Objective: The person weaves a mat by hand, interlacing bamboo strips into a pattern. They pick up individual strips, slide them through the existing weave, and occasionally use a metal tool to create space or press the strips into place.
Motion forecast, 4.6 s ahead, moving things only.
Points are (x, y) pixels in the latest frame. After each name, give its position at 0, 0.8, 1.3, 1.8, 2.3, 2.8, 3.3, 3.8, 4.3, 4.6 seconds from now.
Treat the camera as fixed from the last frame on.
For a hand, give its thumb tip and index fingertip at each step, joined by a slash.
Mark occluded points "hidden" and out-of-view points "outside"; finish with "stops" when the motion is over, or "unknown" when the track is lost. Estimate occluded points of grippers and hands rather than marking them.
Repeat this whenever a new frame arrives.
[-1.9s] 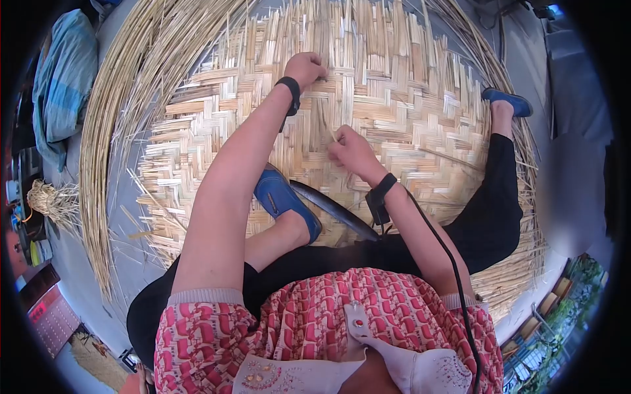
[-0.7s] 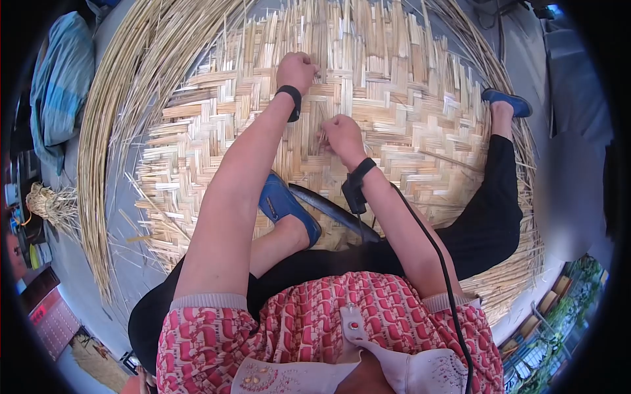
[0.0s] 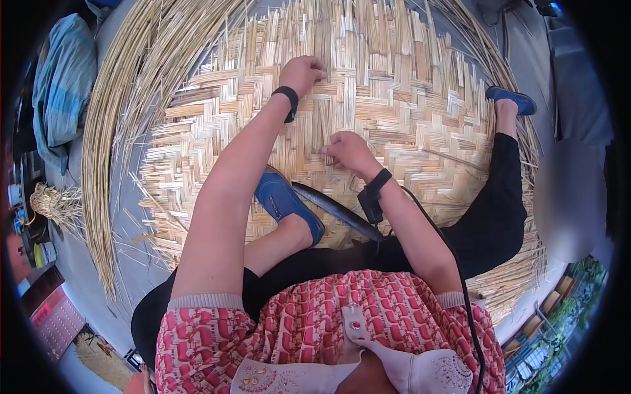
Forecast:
long bamboo strip: (456, 160) (456, 160) (456, 160) (456, 160) (456, 160) (456, 160) (456, 160) (451, 156) (467, 155) (257, 94)
short bamboo strip: (323, 133) (322, 145) (323, 148) (322, 147) (321, 147) (319, 151) hidden hidden hidden hidden
left hand: (323, 75)/(320, 72) (304, 174)/(318, 158) (307, 177)/(318, 154) (310, 166)/(315, 156) (313, 156)/(314, 153) (301, 156)/(309, 153) (316, 128)/(318, 129) (291, 138)/(296, 133) (318, 182)/(315, 170) (358, 181)/(368, 149)
right hand: (326, 146)/(331, 149) (327, 136)/(336, 140) (331, 139)/(339, 139) (324, 141)/(330, 144) (324, 143)/(331, 146) (323, 149)/(333, 144) (338, 178)/(347, 162) (414, 157)/(423, 145) (413, 180)/(424, 176) (402, 213)/(408, 202)

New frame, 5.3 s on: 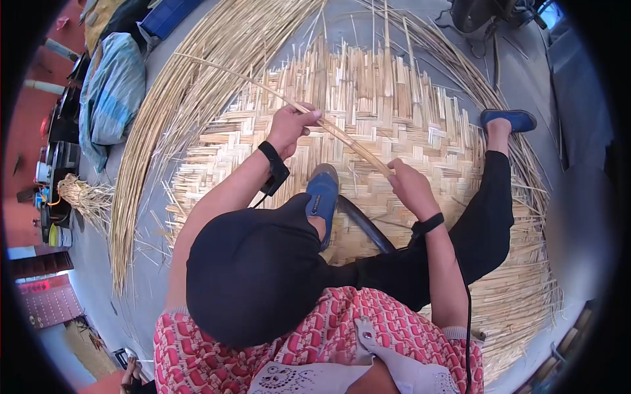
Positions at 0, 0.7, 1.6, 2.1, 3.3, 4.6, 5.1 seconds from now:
long bamboo strip: (301, 108) (275, 97) (476, 90) (431, 83) (356, 43) (352, 89) (342, 100)
left hand: (317, 113)/(313, 109) (283, 93)/(279, 91) (366, 81)/(366, 82) (377, 68)/(370, 73) (357, 67)/(361, 59) (401, 101)/(397, 98) (408, 83)/(411, 96)
right hand: (389, 176)/(394, 175) (342, 119)/(346, 121) (454, 112)/(453, 103) (419, 106)/(416, 101) (389, 90)/(388, 91) (416, 80)/(420, 89) (412, 101)/(416, 98)

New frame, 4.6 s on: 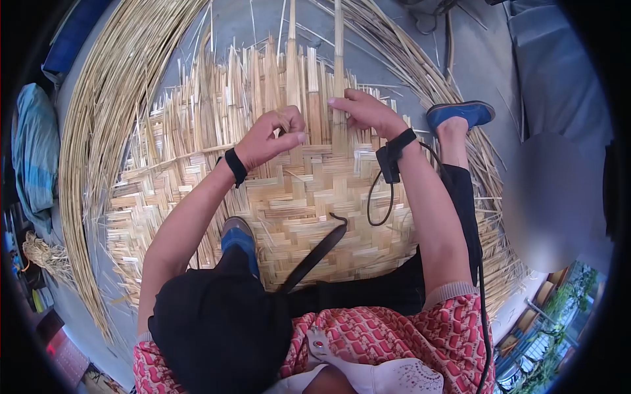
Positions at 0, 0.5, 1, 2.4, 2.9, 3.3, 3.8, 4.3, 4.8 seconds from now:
long bamboo strip: (232, 147) (229, 149) (227, 158) (226, 151) (197, 162) (195, 171) (253, 99) (245, 81) (261, 77)
left hand: (305, 146)/(299, 140) (319, 102)/(326, 115) (294, 175)/(302, 142) (303, 164)/(312, 155) (201, 125)/(208, 120) (215, 109)/(220, 111) (232, 132)/(232, 112) (208, 131)/(221, 119) (220, 143)/(222, 120)
right hand: (330, 98)/(338, 103) (325, 132)/(331, 125) (358, 144)/(363, 139) (373, 101)/(385, 99) (238, 152)/(232, 148) (240, 155)/(240, 149) (247, 129)/(254, 131) (241, 118)/(246, 107) (249, 118)/(259, 117)

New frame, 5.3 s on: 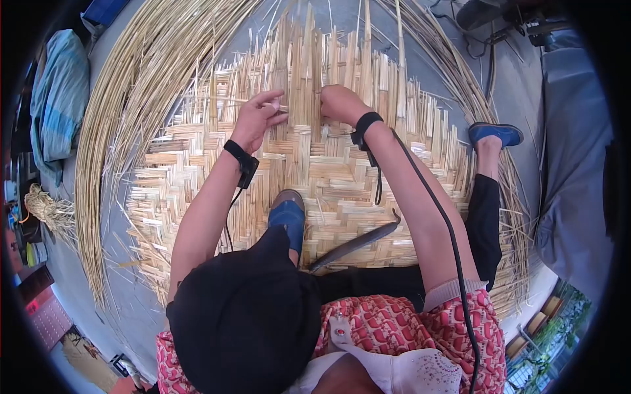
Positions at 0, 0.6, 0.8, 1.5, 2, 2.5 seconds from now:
long bamboo strip: (280, 106) (246, 116) (239, 113) (240, 137) (287, 73) (254, 121)
left hand: (280, 101)/(282, 91) (225, 124)/(223, 117) (229, 98)/(235, 98) (256, 105)/(259, 91) (258, 108)/(258, 96) (229, 122)/(229, 111)
right hand: (324, 107)/(324, 105) (320, 134)/(311, 123) (275, 122)/(276, 118) (278, 129)/(277, 123) (278, 113)/(283, 110) (277, 118)/(274, 111)

